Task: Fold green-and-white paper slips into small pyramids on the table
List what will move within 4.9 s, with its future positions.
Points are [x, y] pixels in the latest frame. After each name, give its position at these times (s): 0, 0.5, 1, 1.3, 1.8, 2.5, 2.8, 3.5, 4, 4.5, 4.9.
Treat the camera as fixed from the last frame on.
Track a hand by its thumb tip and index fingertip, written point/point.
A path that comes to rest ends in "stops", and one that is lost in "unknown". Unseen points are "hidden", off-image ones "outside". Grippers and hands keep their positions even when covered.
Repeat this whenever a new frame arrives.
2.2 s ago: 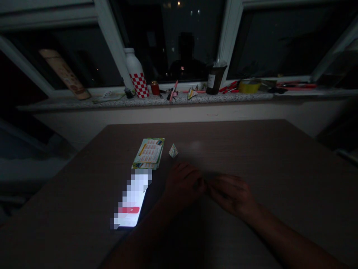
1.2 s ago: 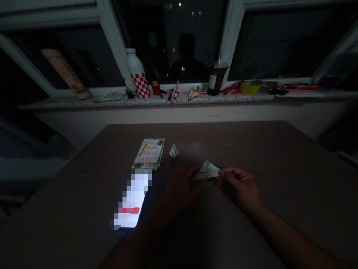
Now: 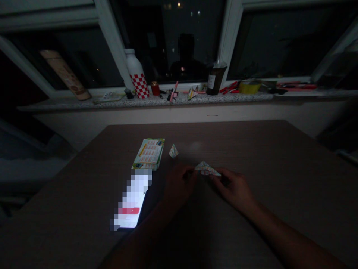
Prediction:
folded green-and-white paper slip: [206, 169] [206, 174] [207, 177] [209, 181] [208, 180] [206, 183] [206, 183] [208, 184] [209, 186] [207, 185] [206, 181]
left hand: [196, 172]/[195, 171] [200, 176]/[200, 174] [206, 182]/[204, 182] [209, 185]/[207, 184] [209, 186]/[205, 167] [209, 183]/[201, 186] [209, 183]/[207, 186] [208, 182]/[207, 182] [205, 180]/[204, 181] [200, 177]/[202, 180] [200, 177]/[200, 176]
right hand: [212, 177]/[209, 173] [212, 178]/[207, 176] [210, 183]/[204, 183] [210, 189]/[207, 191] [213, 191]/[208, 192] [213, 183]/[210, 186] [214, 182]/[211, 184] [215, 181]/[212, 183] [213, 179]/[211, 183] [214, 182]/[212, 183] [215, 182]/[210, 181]

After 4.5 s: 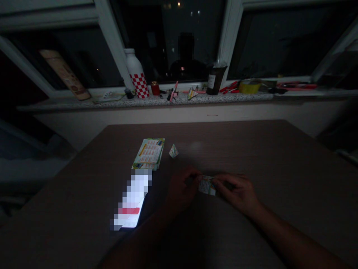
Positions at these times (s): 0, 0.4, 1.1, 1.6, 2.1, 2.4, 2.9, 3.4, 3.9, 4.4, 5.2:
folded green-and-white paper slip: [207, 185] [207, 181] [220, 192] [221, 193] [212, 180] [211, 181] [211, 183] [212, 186] [213, 186] [211, 188] [215, 189]
left hand: [200, 176]/[202, 179] [200, 177]/[200, 176] [209, 190]/[212, 190] [210, 193]/[212, 192] [198, 180]/[200, 182] [200, 182]/[201, 183] [206, 188]/[205, 179] [206, 187]/[207, 188] [206, 185]/[208, 187] [208, 185]/[209, 188] [208, 190]/[209, 189]
right hand: [214, 182]/[212, 183] [215, 181]/[210, 180] [213, 191]/[213, 192] [215, 193]/[214, 195] [224, 184]/[222, 180] [219, 188]/[215, 179] [218, 187]/[218, 187] [218, 189]/[218, 190] [221, 187]/[223, 190] [216, 187]/[215, 187] [218, 192]/[216, 192]

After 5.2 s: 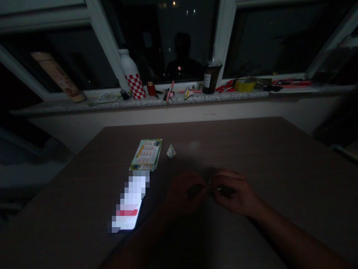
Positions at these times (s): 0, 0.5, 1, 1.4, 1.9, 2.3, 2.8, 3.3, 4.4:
folded green-and-white paper slip: [211, 188] [218, 192] [211, 183] [208, 183] [215, 189] [212, 186] [212, 190] [207, 182] [207, 178]
left hand: [205, 189]/[206, 189] [208, 192]/[209, 192] [206, 187]/[207, 188] [199, 178]/[200, 181] [206, 186]/[207, 183] [206, 185]/[210, 183] [206, 185]/[209, 186] [204, 184]/[204, 181] [198, 179]/[199, 179]
right hand: [214, 191]/[213, 191] [212, 191]/[213, 194] [215, 189]/[218, 192] [216, 183]/[218, 185] [217, 177]/[218, 178] [214, 179]/[214, 180] [211, 180]/[213, 188] [210, 184]/[210, 186] [214, 180]/[214, 177]

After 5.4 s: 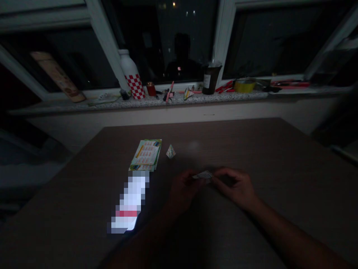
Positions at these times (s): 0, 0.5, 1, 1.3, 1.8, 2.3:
folded green-and-white paper slip: [204, 176] [206, 180] [207, 182] [207, 184] [209, 179] [207, 178]
left hand: [204, 181]/[203, 179] [200, 179]/[201, 179] [204, 188]/[206, 186] [205, 189]/[205, 189] [191, 179]/[193, 178] [199, 183]/[200, 179]
right hand: [213, 179]/[213, 180] [215, 182]/[212, 181] [210, 189]/[208, 189] [209, 193]/[206, 191] [218, 181]/[218, 183] [218, 183]/[215, 182]

